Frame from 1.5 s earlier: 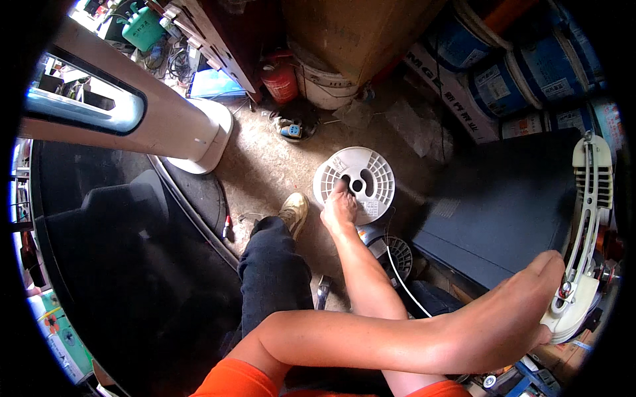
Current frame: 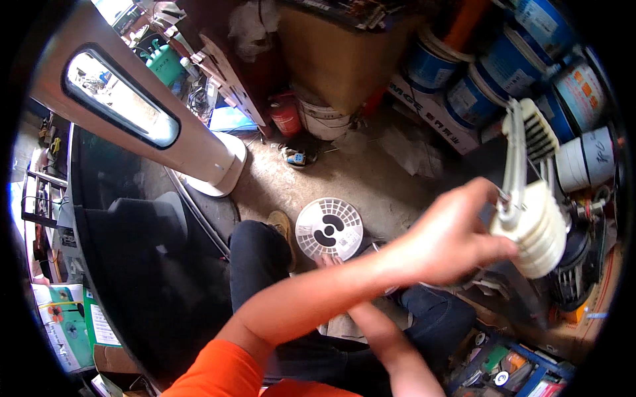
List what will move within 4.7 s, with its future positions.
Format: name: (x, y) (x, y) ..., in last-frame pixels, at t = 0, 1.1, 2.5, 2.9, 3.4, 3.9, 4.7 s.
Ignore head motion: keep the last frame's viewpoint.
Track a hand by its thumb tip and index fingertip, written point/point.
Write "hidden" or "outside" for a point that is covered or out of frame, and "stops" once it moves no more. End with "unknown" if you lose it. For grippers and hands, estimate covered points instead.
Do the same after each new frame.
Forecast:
cream ribbed coil winding form: (527, 189) (521, 165) (531, 187) (523, 181) (531, 188) (532, 186) (527, 212)
thin white wire guide sleeve: (376, 249) (376, 249) (433, 250) (447, 260) (437, 252) (431, 263) hidden
left hand: (513, 252)/(497, 213) (473, 188)/(476, 155) (469, 244)/(470, 200) (462, 216)/(464, 191) (469, 236)/(473, 190) (475, 216)/(480, 184) (492, 290)/(489, 222)
right hand: (319, 263)/(318, 251) (424, 376)/(425, 372) (436, 269)/(425, 260) (427, 307)/(421, 304) (423, 282)/(415, 278) (408, 278)/(415, 269) (325, 358)/(322, 352)

